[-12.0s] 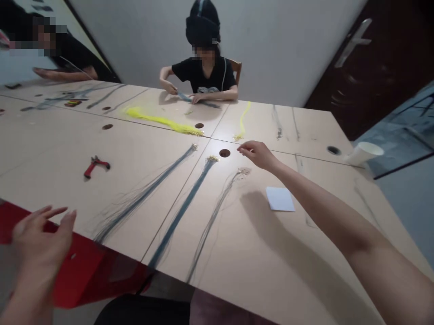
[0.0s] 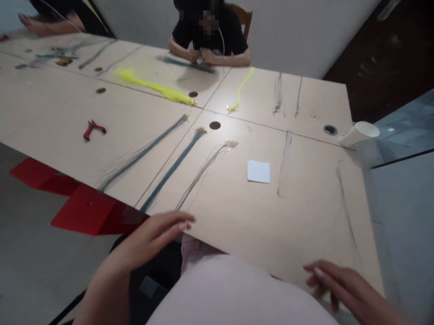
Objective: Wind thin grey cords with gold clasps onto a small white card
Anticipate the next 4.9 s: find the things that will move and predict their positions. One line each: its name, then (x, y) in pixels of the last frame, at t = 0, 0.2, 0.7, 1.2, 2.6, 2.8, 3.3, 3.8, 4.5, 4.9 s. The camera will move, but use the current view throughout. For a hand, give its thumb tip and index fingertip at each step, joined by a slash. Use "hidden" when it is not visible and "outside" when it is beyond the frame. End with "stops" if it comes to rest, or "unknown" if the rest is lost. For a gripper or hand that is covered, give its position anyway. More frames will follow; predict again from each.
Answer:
left hand: (183, 227)/(193, 221) (203, 185)/(206, 178) (189, 168)/(188, 162) (155, 185)/(155, 179) (250, 276)/(253, 271) (257, 277)/(253, 273) (252, 278)/(251, 277) (235, 208)/(238, 213) (189, 179)/(192, 179) (179, 184)/(182, 184)
right hand: (318, 272)/(304, 273) (302, 239)/(290, 229) (262, 178)/(258, 170) (249, 155)/(244, 153) (240, 151)/(237, 151) (240, 152)/(237, 151) (241, 152)/(237, 151) (238, 147)/(235, 148) (228, 140)/(226, 140) (230, 143)/(229, 142)

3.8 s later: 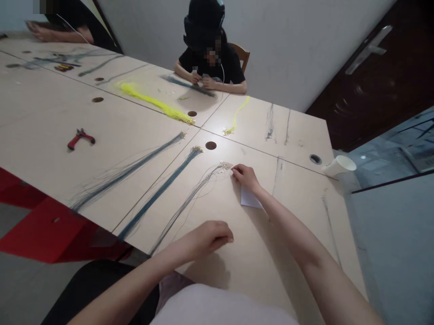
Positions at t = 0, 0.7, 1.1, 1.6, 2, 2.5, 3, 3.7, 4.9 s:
left hand: (229, 239)/(231, 245) (182, 203)/(185, 202) (170, 207)/(173, 206) (162, 217)/(165, 216) (158, 219)/(161, 218) (157, 215)/(160, 213) (162, 213)/(165, 211) (195, 249)/(184, 224) (193, 250)/(183, 225)
right hand: (235, 171)/(231, 171) (225, 162)/(223, 162) (226, 165)/(225, 164) (229, 165)/(231, 164) (230, 162)/(230, 162) (229, 158)/(230, 157) (228, 156)/(227, 152) (236, 150)/(234, 147) unknown

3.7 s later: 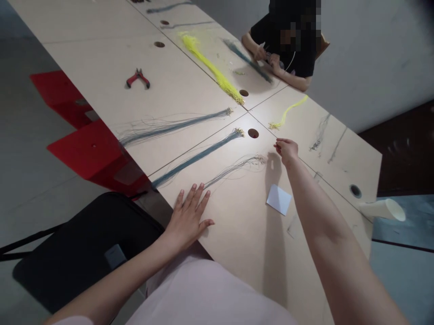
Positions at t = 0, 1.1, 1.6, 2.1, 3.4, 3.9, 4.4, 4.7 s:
thin grey cord with gold clasp: (248, 161) hidden hidden (341, 261) (284, 245) (284, 253) stops
left hand: (214, 219)/(210, 192) (210, 219)/(208, 193) (204, 203)/(199, 174) (270, 230)/(286, 226) (276, 219)/(284, 220) (276, 219)/(280, 221) (277, 222)/(280, 224) (279, 223)/(282, 222)

